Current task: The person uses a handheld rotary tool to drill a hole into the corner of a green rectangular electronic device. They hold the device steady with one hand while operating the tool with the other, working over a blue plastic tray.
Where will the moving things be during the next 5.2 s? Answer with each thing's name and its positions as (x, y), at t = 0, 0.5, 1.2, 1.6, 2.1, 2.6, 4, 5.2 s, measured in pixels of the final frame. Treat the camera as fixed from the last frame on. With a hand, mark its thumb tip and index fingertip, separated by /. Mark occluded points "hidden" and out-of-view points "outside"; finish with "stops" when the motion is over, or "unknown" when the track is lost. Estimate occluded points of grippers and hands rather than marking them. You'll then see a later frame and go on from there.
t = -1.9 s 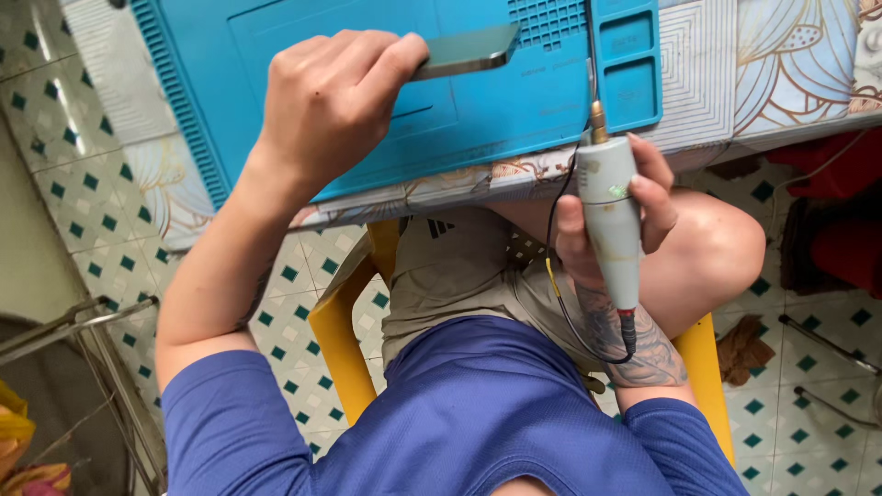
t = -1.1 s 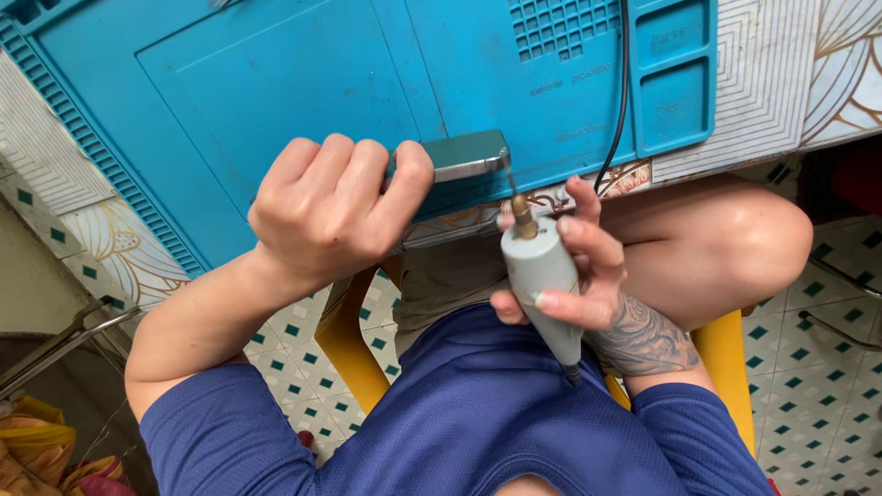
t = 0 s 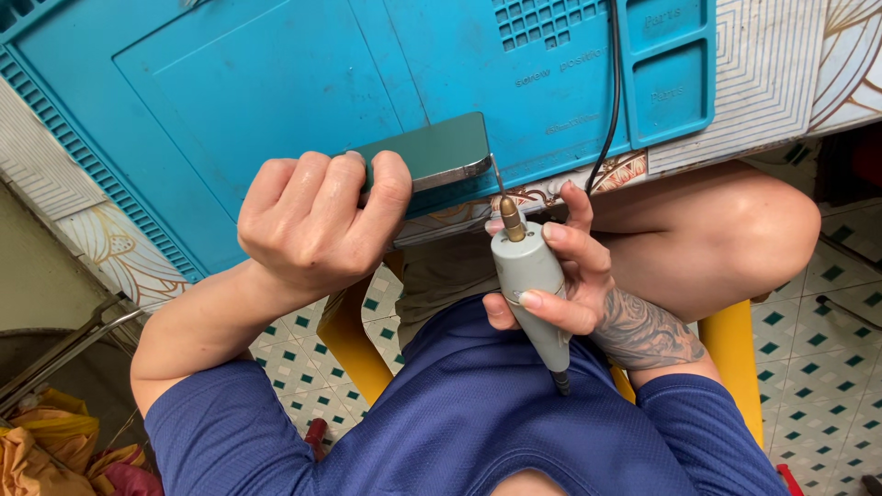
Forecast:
green smartphone: (419, 156) (420, 152) (422, 153) (423, 152) (423, 153) (427, 151) (407, 138) (407, 136)
grey corded rotary tool: (532, 284) (527, 290) (528, 291) (531, 286) (525, 296) (540, 285) (570, 262) (557, 263)
left hand: (342, 171)/(378, 174) (347, 174)/(377, 175) (349, 174)/(379, 175) (350, 174)/(377, 176) (352, 173)/(379, 175) (360, 163)/(379, 175) (420, 166)/(483, 108) (420, 166)/(481, 107)
right hand: (493, 301)/(529, 305) (491, 309)/(524, 319) (490, 309)/(524, 311) (493, 303)/(527, 305) (484, 312)/(521, 320) (499, 302)/(536, 303) (527, 286)/(580, 243) (518, 289)/(568, 261)

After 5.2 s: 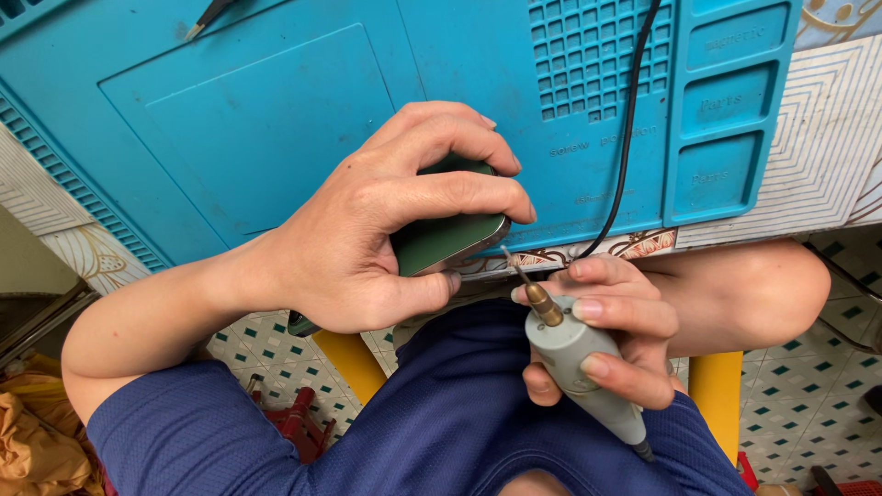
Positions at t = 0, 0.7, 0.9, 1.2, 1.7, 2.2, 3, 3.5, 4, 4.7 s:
right hand: (538, 377)/(597, 369) (530, 369)/(582, 370) (527, 371)/(579, 368) (539, 374)/(597, 369) (526, 366)/(581, 368) (524, 368)/(576, 366) (535, 366)/(593, 363) (529, 367)/(577, 370) (539, 366)/(590, 366) (539, 364)/(593, 367)

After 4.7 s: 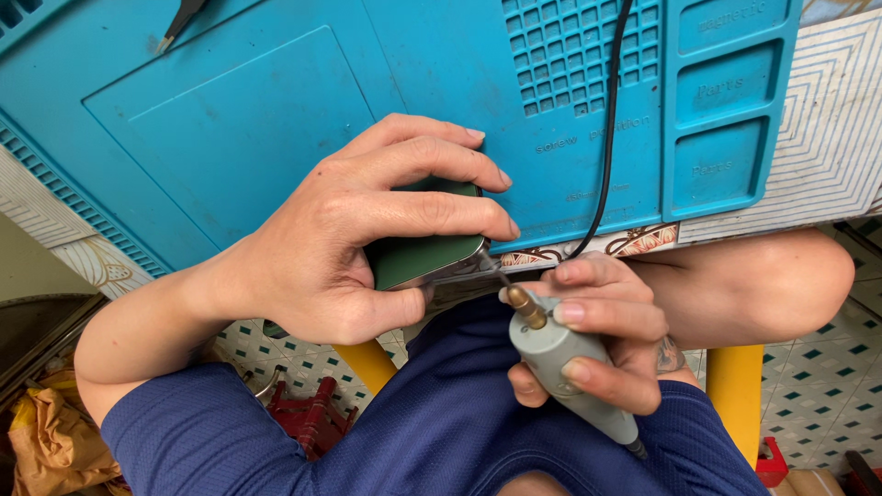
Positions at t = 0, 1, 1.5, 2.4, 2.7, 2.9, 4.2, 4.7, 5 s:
grey corded rotary tool: (569, 364) (555, 369) (562, 368) (569, 367) (570, 367) (572, 366) (561, 382) (555, 378) (567, 378)
left hand: (423, 274)/(504, 232) (424, 275)/(504, 231) (425, 275)/(504, 232) (429, 273)/(502, 233) (425, 273)/(502, 231) (426, 273)/(504, 232) (411, 301)/(499, 257) (409, 298)/(499, 251) (413, 297)/(501, 247)
right hand: (526, 373)/(579, 378) (513, 377)/(560, 380) (525, 378)/(577, 378) (526, 377)/(579, 379) (525, 377)/(578, 377) (530, 377)/(584, 377) (509, 388)/(567, 378) (510, 384)/(570, 382) (518, 377)/(576, 381)

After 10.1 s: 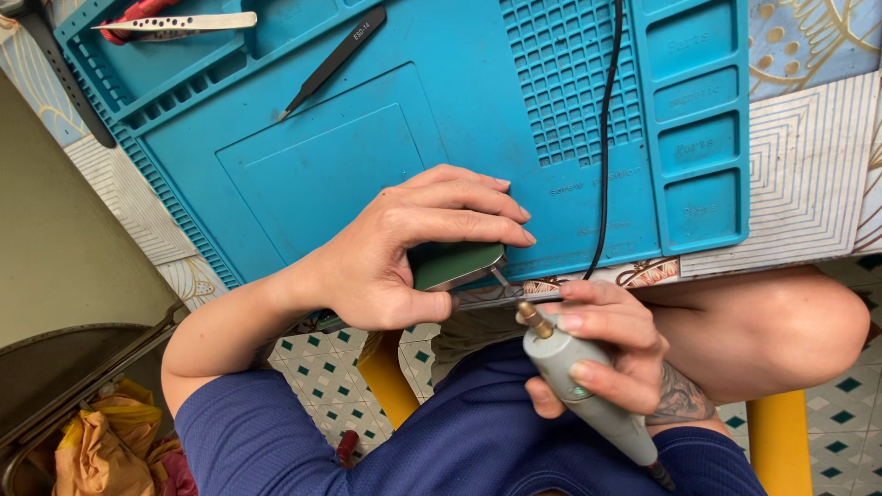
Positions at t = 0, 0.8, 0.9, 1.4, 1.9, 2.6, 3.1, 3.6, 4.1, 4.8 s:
grey corded rotary tool: (583, 379) (591, 379) (584, 382) (590, 378) (611, 382) (603, 381) (616, 388) stops
right hand: (535, 389)/(585, 379) (547, 386)/(599, 371) (539, 393)/(590, 379) (543, 384)/(597, 371) (572, 387)/(647, 377) (589, 413)/(614, 369) (609, 422)/(629, 374) (601, 427)/(617, 369) (610, 426)/(629, 370) (605, 426)/(620, 370)

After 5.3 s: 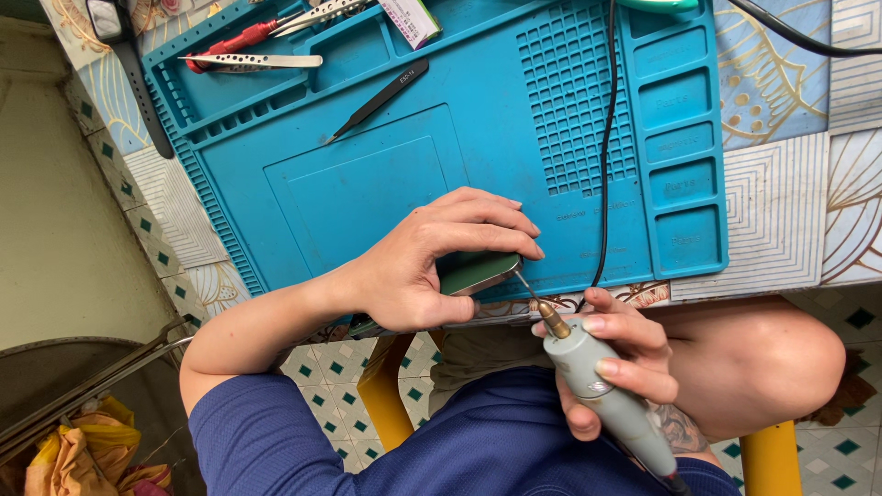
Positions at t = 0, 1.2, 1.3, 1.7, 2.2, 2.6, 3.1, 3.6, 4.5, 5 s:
grey corded rotary tool: (602, 386) (602, 387) (610, 389) (604, 385) (607, 387) (603, 386) (593, 394) (591, 388) (589, 386) (581, 392)
right hand: (592, 416)/(611, 370) (595, 426)/(612, 370) (603, 427)/(619, 369) (599, 422)/(617, 369) (601, 423)/(620, 369) (595, 416)/(616, 368) (586, 429)/(605, 380) (583, 419)/(605, 377) (574, 415)/(603, 374) (561, 421)/(586, 381)

